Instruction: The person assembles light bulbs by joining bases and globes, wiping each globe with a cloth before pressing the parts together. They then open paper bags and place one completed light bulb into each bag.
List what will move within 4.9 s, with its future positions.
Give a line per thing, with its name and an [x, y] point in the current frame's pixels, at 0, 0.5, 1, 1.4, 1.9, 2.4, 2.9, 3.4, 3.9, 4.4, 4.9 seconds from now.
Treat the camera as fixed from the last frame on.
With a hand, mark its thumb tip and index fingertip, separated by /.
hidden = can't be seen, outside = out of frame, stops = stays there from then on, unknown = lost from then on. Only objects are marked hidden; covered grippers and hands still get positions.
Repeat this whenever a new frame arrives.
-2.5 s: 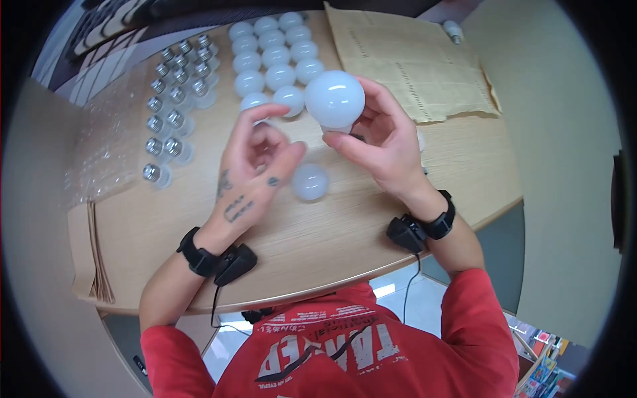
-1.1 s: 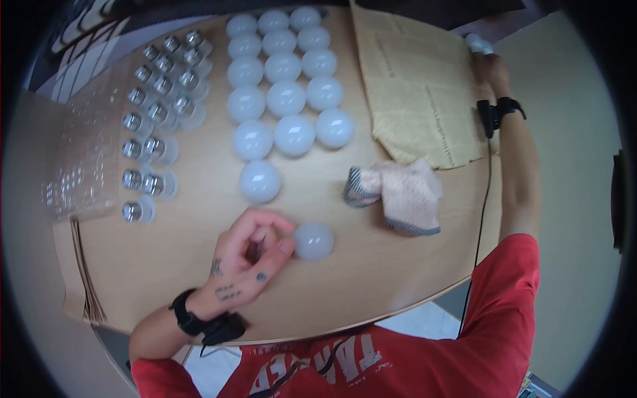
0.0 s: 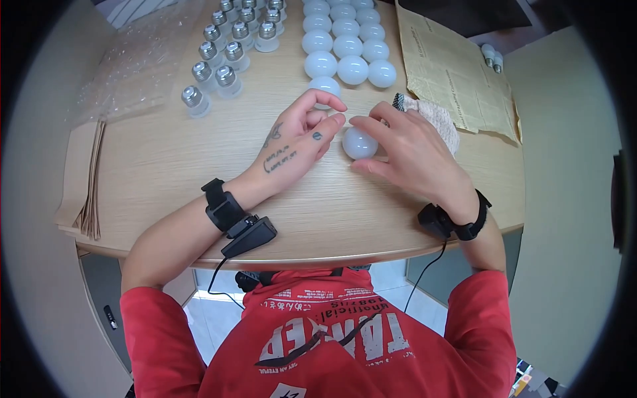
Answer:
white bulb globe: [359, 142] [369, 108] [349, 115] [350, 114] [350, 113] [357, 125] hidden hidden hidden [377, 146] hidden
pink cloth with checkered trim: [434, 119] [434, 119] [434, 119] [427, 130] [456, 113] [376, 125] [366, 134] [364, 141] [364, 153] [374, 171] [374, 148]
left hand: [341, 119]/[343, 112] [339, 106]/[342, 111] [345, 118]/[346, 130] [345, 119]/[346, 130] [344, 118]/[347, 128] [346, 120]/[350, 140] [356, 134]/[360, 155] [369, 152]/[373, 148] [366, 163]/[368, 154] [371, 171]/[372, 164] [364, 164]/[365, 154]
right hand: [365, 164]/[363, 127] [368, 132]/[374, 89] [379, 128]/[393, 82] [434, 124]/[444, 113] [493, 74]/[476, 77] [400, 101]/[368, 90] [367, 123]/[365, 116] [360, 129]/[362, 127] [363, 124]/[359, 122] [389, 106]/[377, 119] [348, 145]/[360, 112]

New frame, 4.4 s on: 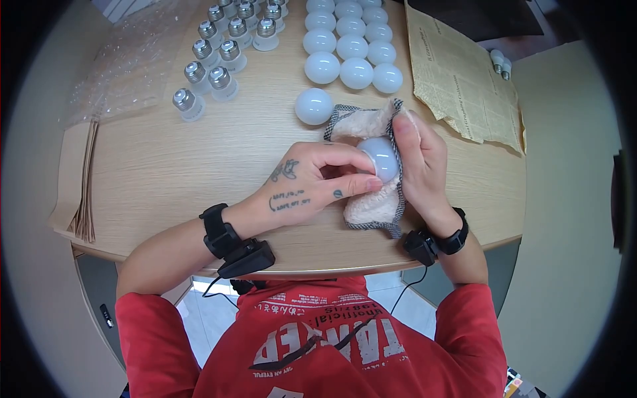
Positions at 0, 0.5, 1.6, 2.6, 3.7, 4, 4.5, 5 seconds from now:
white bulb globe: [378, 160] hidden [369, 130] [382, 138] [412, 134] [408, 136] [407, 144] [402, 149]
white bulb base with metal screw: [223, 83] [223, 83] [223, 83] hidden [353, 115] [355, 126] [361, 137] [364, 144]
pink cloth with checkered trim: [373, 184] [375, 160] [417, 145] [437, 130] stops
left hand: [370, 189]/[372, 180] [363, 181]/[365, 169] [362, 158]/[357, 153] [279, 89]/[263, 65] [362, 118]/[351, 98] [364, 116]/[358, 109] [365, 124]/[363, 124] [364, 128]/[359, 134]
right hand: [394, 121]/[380, 133] [347, 162]/[362, 124] [429, 103]/[431, 105] [369, 164]/[373, 115] [385, 153]/[405, 103] [383, 158]/[398, 105] [371, 171]/[391, 114] [362, 171]/[384, 119]

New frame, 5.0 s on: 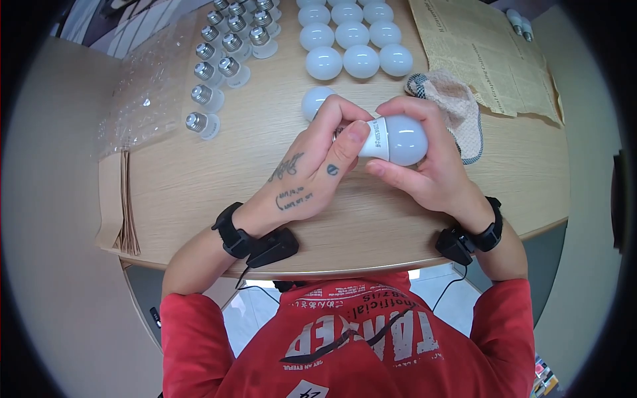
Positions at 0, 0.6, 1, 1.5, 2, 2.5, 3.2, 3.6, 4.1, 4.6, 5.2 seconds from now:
white bulb globe: [406, 140] [409, 143] [401, 140] [406, 120] outside [504, 13] [497, 7] outside stops
white bulb base with metal screw: [372, 138] [377, 142] [372, 140] [375, 141] [521, 17] hidden hidden hidden [494, 11] stops
white bulb globe: [317, 102] [317, 102] [317, 102] [317, 102] [317, 102] [317, 102] [317, 102] [317, 102] [323, 109] [331, 124] [347, 153]
pink cloth with checkered trim: [453, 107] [453, 107] [453, 107] [453, 107] [453, 107] [453, 107] [453, 107] [453, 107] [438, 126] [450, 118] [360, 147]
left hand: [359, 124]/[363, 129] [363, 133]/[363, 132] [360, 133]/[358, 132] [365, 136]/[363, 121] [345, 130]/[341, 114] [312, 117]/[309, 108] [312, 115]/[307, 104] [323, 124]/[306, 84] [333, 132]/[314, 90] [346, 151]/[326, 102] [353, 179]/[354, 141]
right hand: [370, 169]/[383, 110] [367, 169]/[385, 113] [362, 170]/[385, 108] [380, 152]/[411, 74] [515, 12]/[521, 4] [503, 23]/[514, 25] [506, 13]/[517, 16] [483, 19]/[485, 12] [431, 129]/[458, 105] [484, 91]/[477, 102] [378, 170]/[349, 149]

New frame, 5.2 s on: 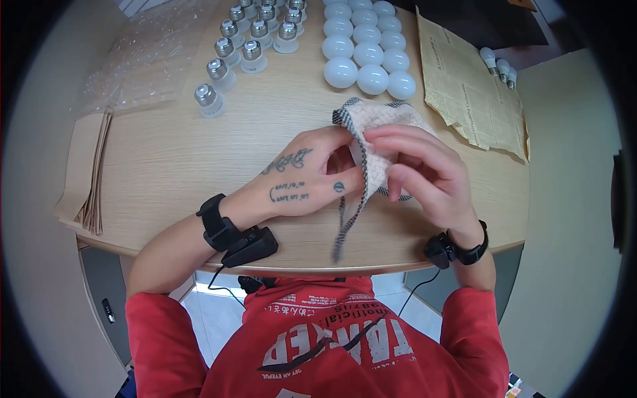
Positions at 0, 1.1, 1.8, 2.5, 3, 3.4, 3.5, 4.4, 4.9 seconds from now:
white bulb globe: [358, 154] hidden hidden hidden hidden hidden hidden [376, 125] [386, 154]
pink cloth with checkered trim: [380, 149] [391, 152] [387, 158] [388, 154] [386, 161] [386, 160] [386, 161] [438, 143] [438, 143]
left hand: [364, 177]/[363, 146] [371, 178]/[375, 175] [367, 179]/[377, 178] [368, 177]/[376, 189] [363, 173]/[371, 183] [369, 169]/[381, 167] [371, 169]/[382, 166] [357, 129]/[362, 143] [373, 160]/[373, 167]
right hand: [394, 170]/[375, 148] [368, 192]/[375, 157] [371, 197]/[367, 158] [373, 194]/[373, 159] [372, 187]/[374, 154] [367, 189]/[375, 132] [363, 192]/[374, 132] [460, 119]/[467, 98] [374, 183]/[376, 127]

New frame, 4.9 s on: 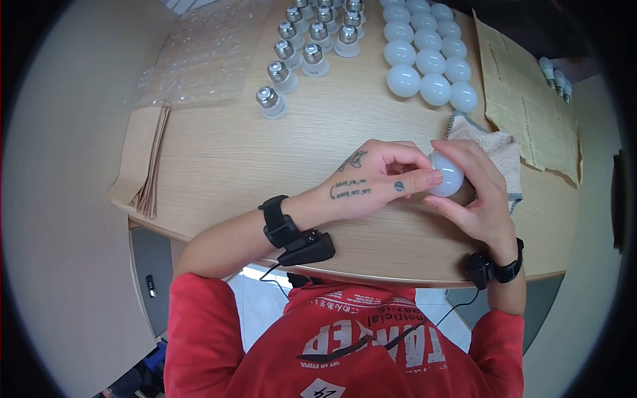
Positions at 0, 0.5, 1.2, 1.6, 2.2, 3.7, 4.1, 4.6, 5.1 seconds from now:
white bulb globe: [445, 174] [454, 168] [461, 166] [467, 165] [453, 158] [474, 137] [553, 60] [539, 57] [542, 61]
white bulb base with metal screw: [271, 101] [294, 105] [333, 114] [412, 135] [424, 152] [443, 159] [557, 76] hidden hidden
left hand: [432, 180]/[431, 186] [329, 64]/[299, 66] [333, 107]/[319, 100] [402, 120]/[397, 117] [417, 135]/[421, 147] [430, 159]/[427, 141] [427, 170]/[428, 144] [423, 176]/[425, 151] [422, 178]/[426, 154]
right hand: [430, 201]/[437, 146] [437, 192]/[445, 142] [440, 186]/[451, 139] [443, 186]/[457, 137] [428, 182]/[442, 132] [449, 167]/[473, 113] [548, 74]/[559, 65] [538, 65]/[548, 66] [542, 70]/[553, 71]

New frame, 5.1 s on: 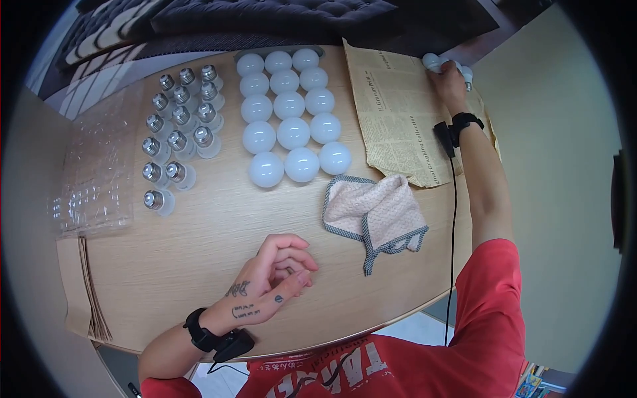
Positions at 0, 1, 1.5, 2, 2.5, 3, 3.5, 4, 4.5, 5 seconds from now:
white bulb globe: [431, 62] [407, 94] stops
white bulb globe: [334, 158] [334, 158] [335, 159] [314, 222] [297, 226] [299, 229] [313, 257] [315, 259] [316, 257] hidden
pink cloth with checkered trim: [376, 214] [376, 214] [376, 214] [376, 214] [349, 202] [372, 201] [315, 232] [319, 238] [331, 262] [328, 251]
left hand: [303, 272]/[303, 244] [300, 271]/[304, 251] [301, 274]/[307, 255] [293, 262]/[301, 236] [283, 255]/[293, 246] [288, 255]/[295, 250] [292, 267]/[299, 270] [285, 262]/[300, 264] [299, 270]/[312, 269] [314, 288]/[325, 271]
right hand: [432, 71]/[445, 66] [358, 185]/[363, 166] [332, 178]/[344, 147] [320, 253]/[313, 209] [340, 236]/[353, 227] [380, 185]/[375, 187] [313, 281]/[287, 258] [303, 284]/[285, 259] [300, 282]/[283, 253] [306, 266]/[300, 262]

